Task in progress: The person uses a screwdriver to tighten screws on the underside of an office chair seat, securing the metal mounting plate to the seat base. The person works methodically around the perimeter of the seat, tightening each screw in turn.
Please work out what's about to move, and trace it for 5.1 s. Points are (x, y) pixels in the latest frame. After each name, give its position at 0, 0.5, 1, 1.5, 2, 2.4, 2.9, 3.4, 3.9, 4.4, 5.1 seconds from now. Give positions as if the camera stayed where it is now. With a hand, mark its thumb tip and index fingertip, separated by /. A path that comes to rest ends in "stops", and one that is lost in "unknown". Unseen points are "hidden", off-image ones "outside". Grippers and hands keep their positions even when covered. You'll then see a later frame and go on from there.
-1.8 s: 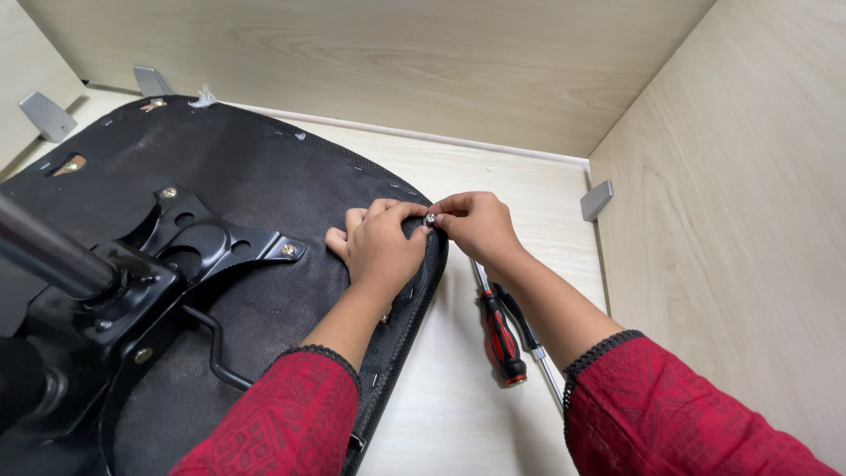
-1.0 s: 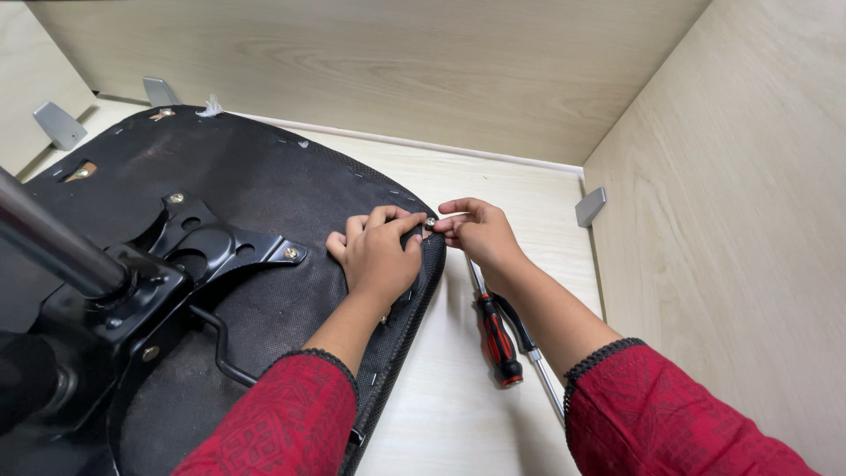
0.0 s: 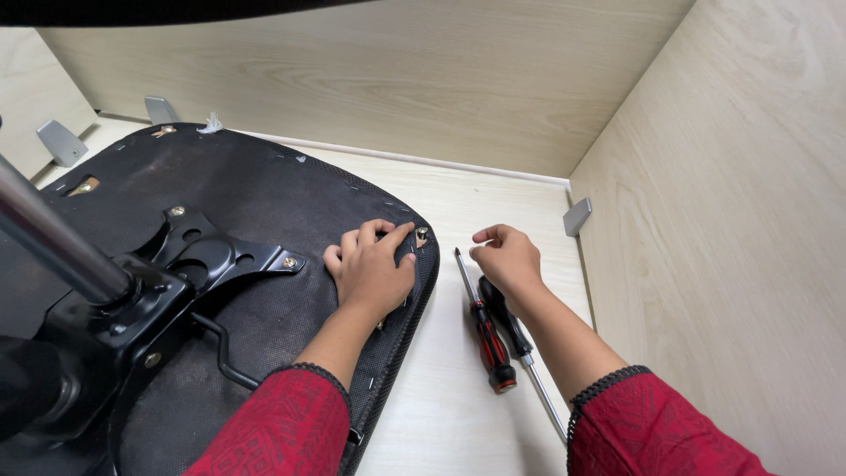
black-handled screwdriver: (518, 341) (515, 341) (510, 338) (517, 290) (528, 223) (513, 202) (496, 184) (487, 180) (502, 179) (504, 170) (489, 163)
left hand: (410, 261)/(409, 230) (409, 261)/(406, 232) (411, 264)/(408, 233) (414, 272)/(410, 237) (463, 258)/(457, 247) (430, 243)/(416, 258) (408, 229)/(408, 236) (398, 222)/(394, 229) (388, 230)/(384, 242) (405, 270)/(400, 242) (407, 273)/(402, 244)
right hand: (472, 255)/(476, 244) (473, 336)/(507, 278) (478, 323)/(502, 295) (495, 262)/(513, 242) (544, 181)/(554, 179) (549, 169)/(569, 162) (539, 156)/(550, 152) (522, 151)/(543, 137) (531, 151)/(561, 140) (525, 142)/(568, 114) (498, 144)/(540, 96)

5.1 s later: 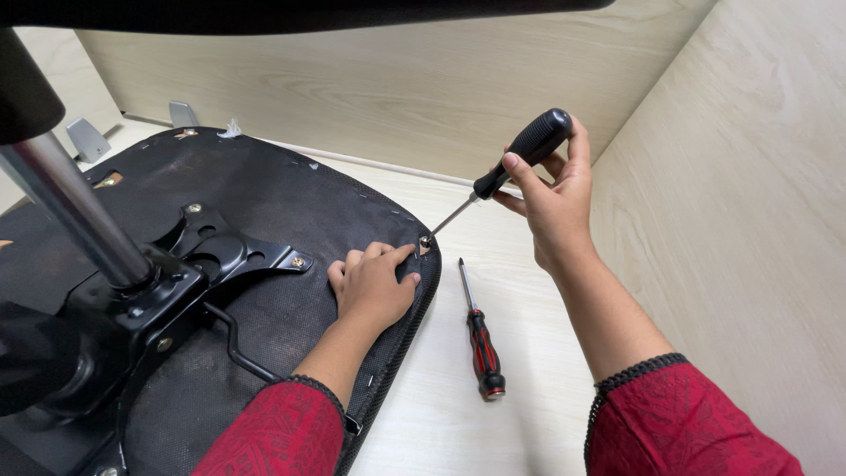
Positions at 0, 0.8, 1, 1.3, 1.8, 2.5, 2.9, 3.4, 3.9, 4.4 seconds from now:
black-handled screwdriver: (500, 175) (495, 173) (492, 175) (495, 173) (482, 173) (501, 168) (510, 175) (504, 178) (488, 176) (474, 172)
left hand: (416, 278)/(412, 252) (416, 279)/(412, 251) (416, 279)/(413, 252) (416, 280)/(413, 254) (416, 281)/(413, 253) (415, 276)/(412, 255) (413, 274)/(412, 256) (413, 274)/(413, 256) (415, 275)/(413, 255) (408, 211)/(416, 197)
right hand: (507, 158)/(547, 117) (504, 159)/(547, 109) (500, 160)/(539, 112) (502, 159)/(541, 110) (490, 161)/(520, 98) (492, 145)/(558, 121) (506, 144)/(568, 131) (501, 148)/(563, 133) (475, 145)/(529, 114) (458, 142)/(510, 109)

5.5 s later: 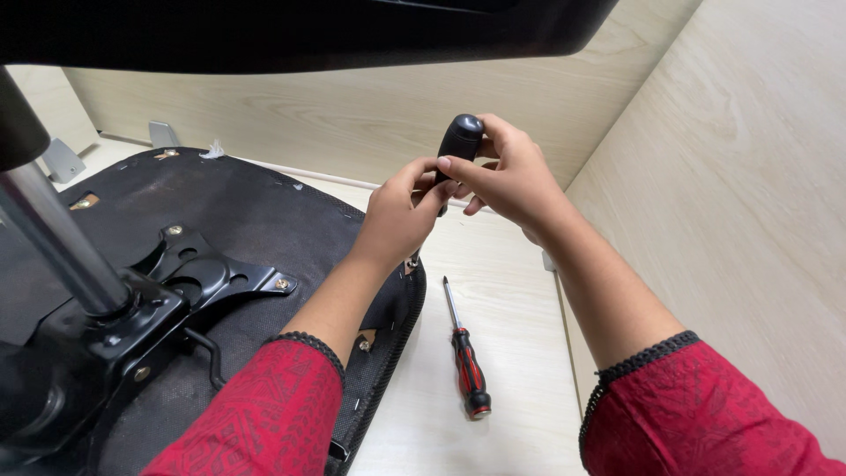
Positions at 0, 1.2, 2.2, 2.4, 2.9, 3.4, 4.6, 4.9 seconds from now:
black-handled screwdriver: (446, 182) (452, 175) (458, 190) (457, 192) (460, 192) (457, 194) stops
left hand: (451, 184)/(449, 174) (407, 259)/(404, 225) (406, 264)/(400, 233) (406, 264)/(401, 234) (405, 266)/(401, 237) (405, 268)/(404, 242) (406, 267)/(407, 244) (412, 269)/(408, 243)
right hand: (441, 162)/(453, 138) (453, 151)/(468, 124) (473, 166)/(479, 132) (471, 169)/(477, 135) (475, 167)/(481, 138) (471, 168)/(477, 140) stops

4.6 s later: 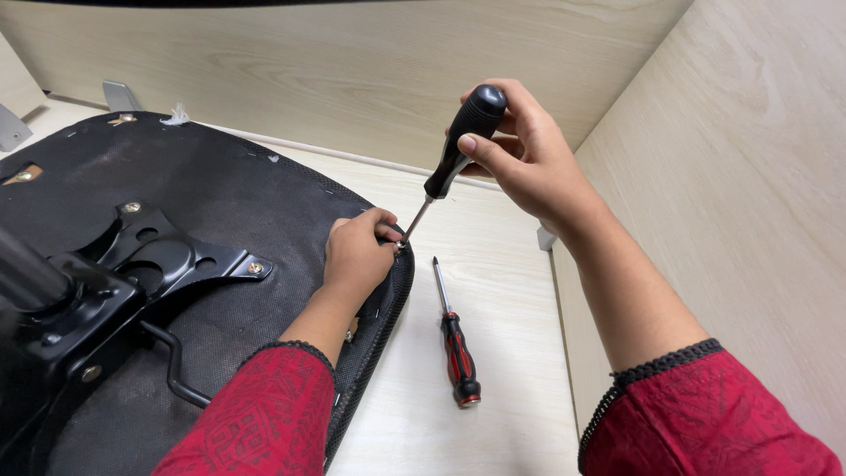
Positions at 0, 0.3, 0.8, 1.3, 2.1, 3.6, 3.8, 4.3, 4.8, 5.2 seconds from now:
black-handled screwdriver: (447, 171) (443, 168) (431, 165) (427, 161) (424, 159) (439, 164) (435, 171) (429, 172) (423, 174) (421, 172)
left hand: (391, 249)/(393, 224) (398, 252)/(394, 223) (461, 181)/(440, 144) (444, 163)/(434, 143) (438, 159)/(420, 154) (364, 209)/(379, 182) (359, 210)/(373, 184) (373, 252)/(376, 219) (445, 236)/(397, 162) (446, 172)/(422, 156)
right hand: (458, 142)/(466, 106) (460, 143)/(467, 106) (436, 133)/(452, 102) (436, 125)/(434, 88) (419, 126)/(447, 83) (445, 135)/(451, 101) (444, 137)/(447, 101) (441, 145)/(443, 106) (420, 155)/(429, 117) (404, 158)/(433, 121)

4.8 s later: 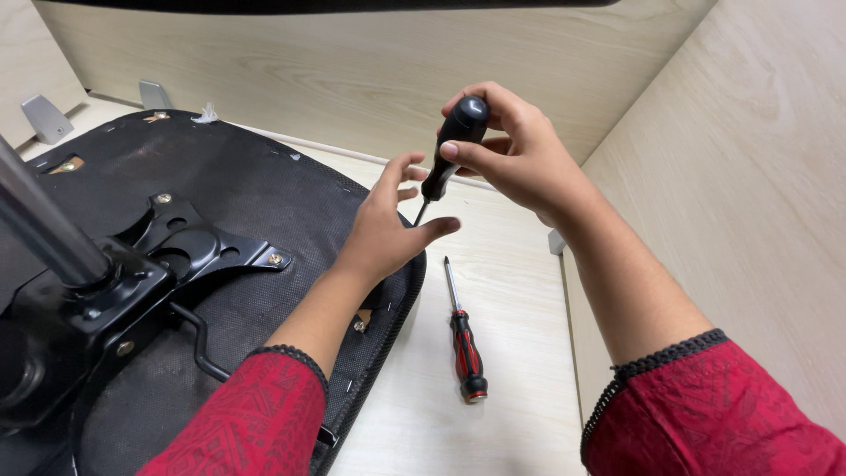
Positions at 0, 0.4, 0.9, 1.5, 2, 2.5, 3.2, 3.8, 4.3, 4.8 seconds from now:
black-handled screwdriver: (442, 169) (440, 168) (436, 162) (465, 160) (443, 156) (438, 163) (443, 164) (452, 160) (458, 166) (458, 166)
left hand: (460, 230)/(416, 159) (464, 168)/(441, 153) (464, 165)/(432, 151) (461, 166)/(457, 173) (452, 172)/(430, 168) (452, 185)/(428, 177) (453, 185)/(439, 170) (450, 179)/(451, 175) (458, 189)/(455, 186) (457, 189)/(442, 176)
right hand: (440, 151)/(449, 115) (424, 153)/(453, 120) (433, 140)/(458, 112) (459, 134)/(464, 99) (436, 136)/(447, 102) (446, 140)/(456, 93) (445, 150)/(453, 117) (449, 143)/(452, 105) (436, 141)/(470, 122) (434, 133)/(480, 128)

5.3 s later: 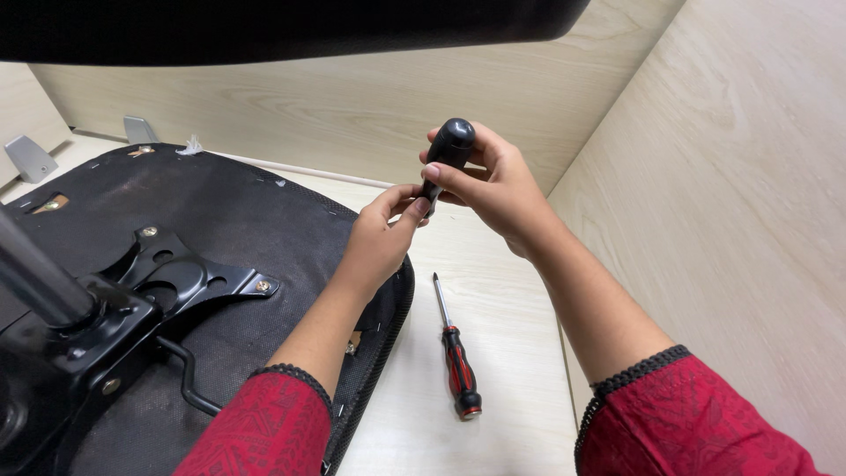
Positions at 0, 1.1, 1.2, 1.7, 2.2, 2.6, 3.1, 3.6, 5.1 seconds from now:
black-handled screwdriver: (434, 182) (431, 188) (433, 190) (413, 186) (422, 185) (428, 192) (419, 187) (410, 188) (446, 186)
left hand: (428, 198)/(430, 194) (437, 215)/(427, 194) (434, 216)/(427, 191) (413, 213)/(413, 198) (419, 209)/(415, 190) (435, 214)/(434, 215) (418, 208)/(416, 192) (423, 214)/(414, 195) (398, 286)/(404, 261)
right hand: (425, 171)/(433, 139) (411, 179)/(444, 152) (409, 181)/(443, 150) (410, 193)/(423, 134) (415, 168)/(422, 113) (397, 174)/(434, 144) (409, 172)/(432, 132) (404, 172)/(405, 119) (435, 164)/(452, 142)

